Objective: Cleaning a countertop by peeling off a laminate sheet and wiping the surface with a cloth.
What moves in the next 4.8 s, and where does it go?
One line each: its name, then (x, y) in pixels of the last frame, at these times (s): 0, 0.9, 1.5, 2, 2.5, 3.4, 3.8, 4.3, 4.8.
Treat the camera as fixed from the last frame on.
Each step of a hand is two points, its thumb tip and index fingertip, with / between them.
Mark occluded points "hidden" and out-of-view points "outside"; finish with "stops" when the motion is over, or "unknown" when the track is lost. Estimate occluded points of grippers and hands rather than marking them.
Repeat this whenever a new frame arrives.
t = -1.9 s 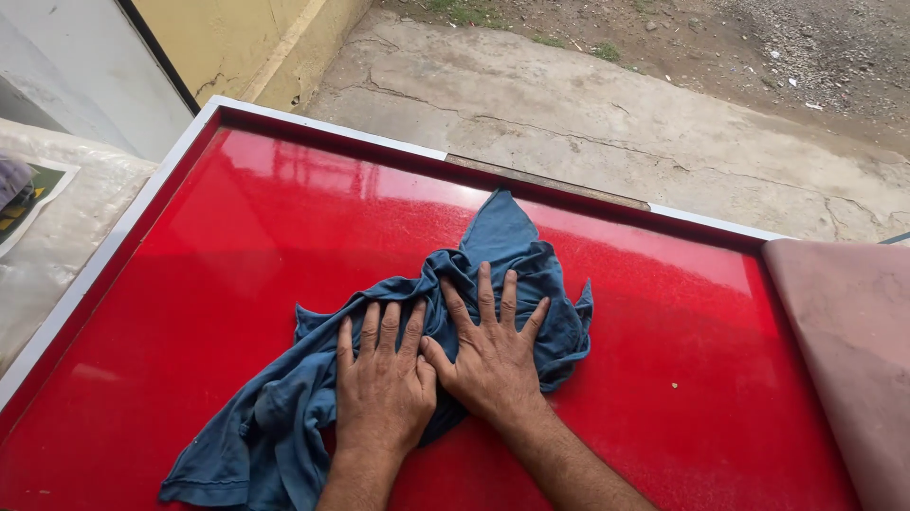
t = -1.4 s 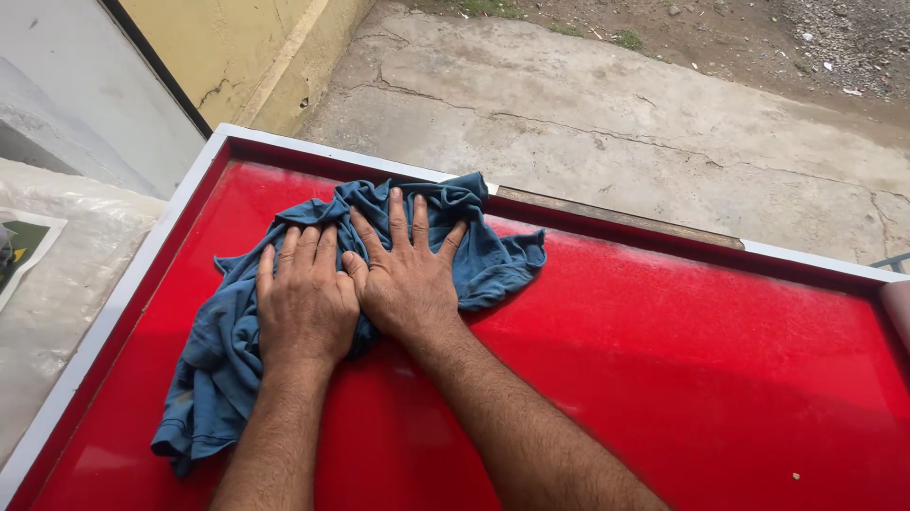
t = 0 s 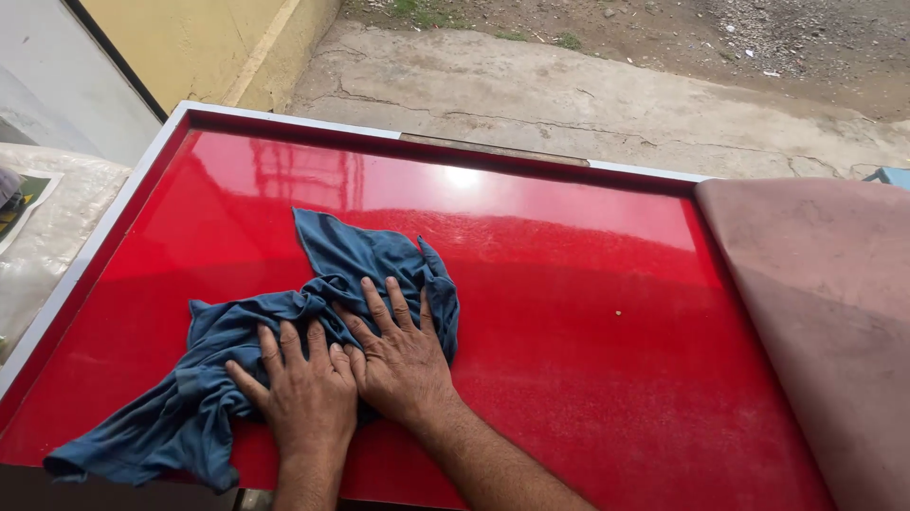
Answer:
blue cloth: (299, 341) (480, 278) (493, 274) (491, 237) (513, 179) (612, 306) (483, 302) (479, 236) (477, 236)
left hand: (335, 343)/(310, 318) (478, 287)/(461, 255) (505, 298)/(501, 262) (518, 253)/(501, 221) (546, 175)/(517, 153) (662, 354)/(612, 292) (525, 327)/(470, 276) (507, 241)/(465, 210) (491, 234)/(463, 212)
right hand: (342, 347)/(334, 300) (485, 298)/(507, 244) (488, 297)/(504, 251) (493, 269)/(519, 219) (521, 189)/(538, 156) (600, 338)/(641, 291) (475, 324)/(500, 265) (471, 264)/(499, 211) (482, 248)/(505, 212)

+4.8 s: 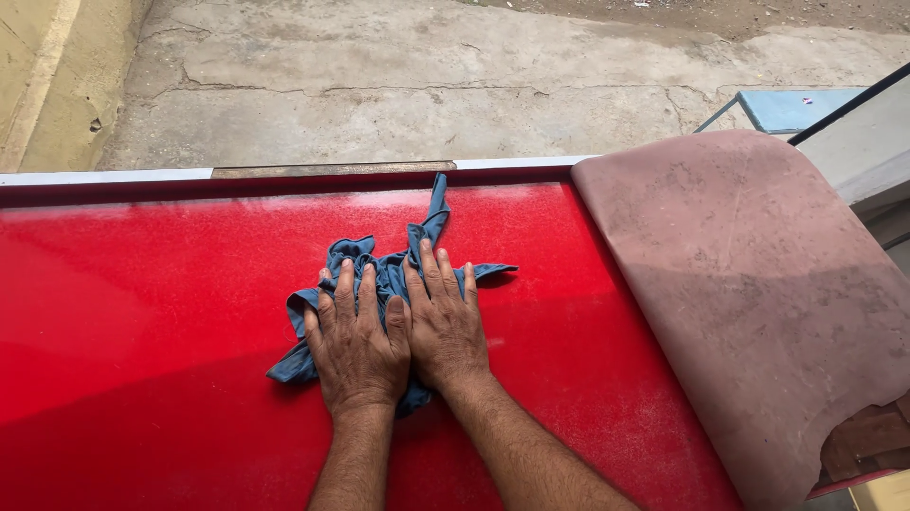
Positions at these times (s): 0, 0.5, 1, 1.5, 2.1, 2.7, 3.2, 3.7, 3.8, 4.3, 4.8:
blue cloth: (384, 298) (390, 291) (404, 278) (407, 265) (403, 265) (399, 247) (391, 253) (394, 257) (395, 258) (398, 265) (402, 271)
left hand: (397, 299)/(364, 272) (394, 293)/(388, 255) (411, 277)/(385, 247) (413, 272)/(383, 242) (401, 270)/(376, 242) (405, 251)/(389, 208) (389, 248)/(369, 239) (391, 249)/(366, 236) (392, 250)/(366, 238) (387, 257)/(361, 246) (390, 277)/(361, 252)
right hand: (393, 309)/(411, 260) (409, 297)/(444, 246) (423, 285)/(429, 239) (425, 277)/(439, 236) (417, 275)/(433, 233) (408, 257)/(426, 214) (409, 260)/(426, 213) (410, 262)/(426, 214) (410, 262)/(425, 214) (412, 267)/(430, 219) (411, 275)/(434, 225)

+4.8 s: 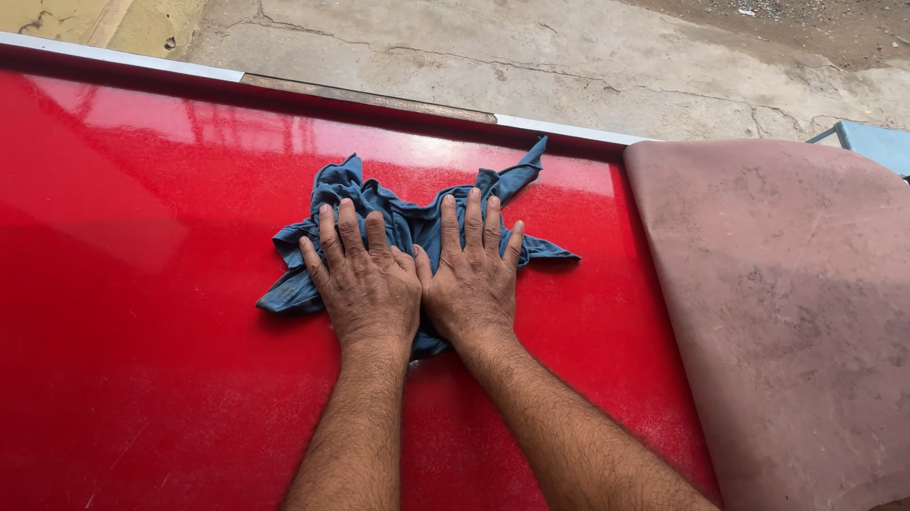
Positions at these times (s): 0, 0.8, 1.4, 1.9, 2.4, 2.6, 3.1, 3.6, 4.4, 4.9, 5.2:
blue cloth: (409, 244) (404, 246) (257, 255) (218, 199) (225, 174) (209, 179) (203, 276) (187, 396) (87, 403) (89, 443) (137, 473)
left hand: (395, 249)/(370, 216) (402, 245)/(372, 221) (251, 261)/(225, 229) (220, 207)/(184, 171) (221, 164)/(199, 149) (211, 182)/(174, 150) (205, 287)/(161, 247) (187, 408)/(139, 368) (84, 402)/(30, 360) (81, 451)/(33, 407) (142, 484)/(90, 440)
right hand: (417, 251)/(453, 202) (413, 254)/(445, 199) (260, 271)/(289, 209) (218, 213)/(236, 157) (232, 179)/(260, 136) (226, 190)/(246, 134) (226, 298)/(237, 235) (206, 422)/(226, 347) (88, 417)/(91, 345) (97, 463)/(101, 387) (152, 505)/(140, 432)

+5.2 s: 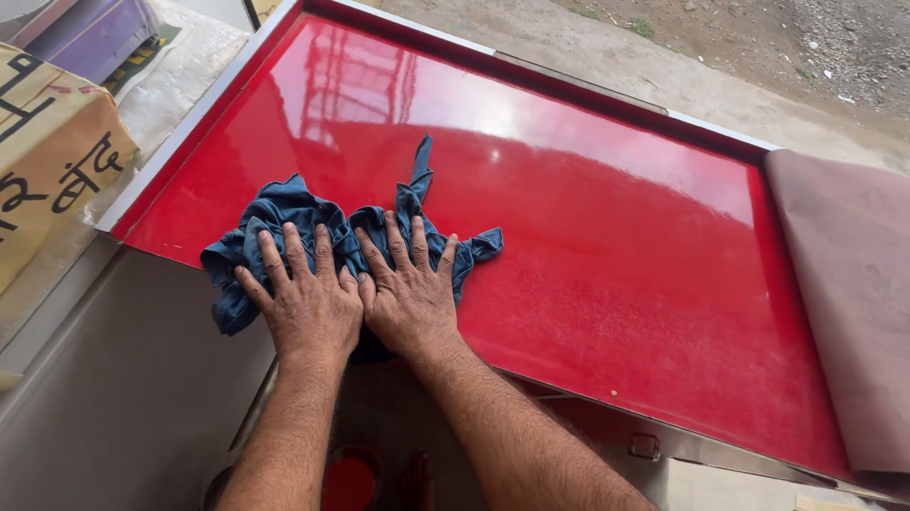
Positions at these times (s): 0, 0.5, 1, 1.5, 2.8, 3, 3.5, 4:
blue cloth: (348, 258) (560, 283) (622, 275) (637, 212) (688, 281) (686, 318) (673, 326) (675, 282)
left hand: (345, 271)/(320, 230) (562, 300)/(551, 251) (621, 285)/(620, 241) (640, 217)/(636, 177) (702, 302)/(697, 255) (694, 346)/(693, 296) (675, 340)/(679, 293) (683, 285)/(681, 241)
right hand: (361, 278)/(363, 228) (570, 314)/(584, 267) (625, 298)/(645, 256) (643, 230)/(664, 195) (700, 311)/(734, 279) (694, 356)/(733, 323) (674, 346)/(715, 315) (680, 296)/(717, 266)

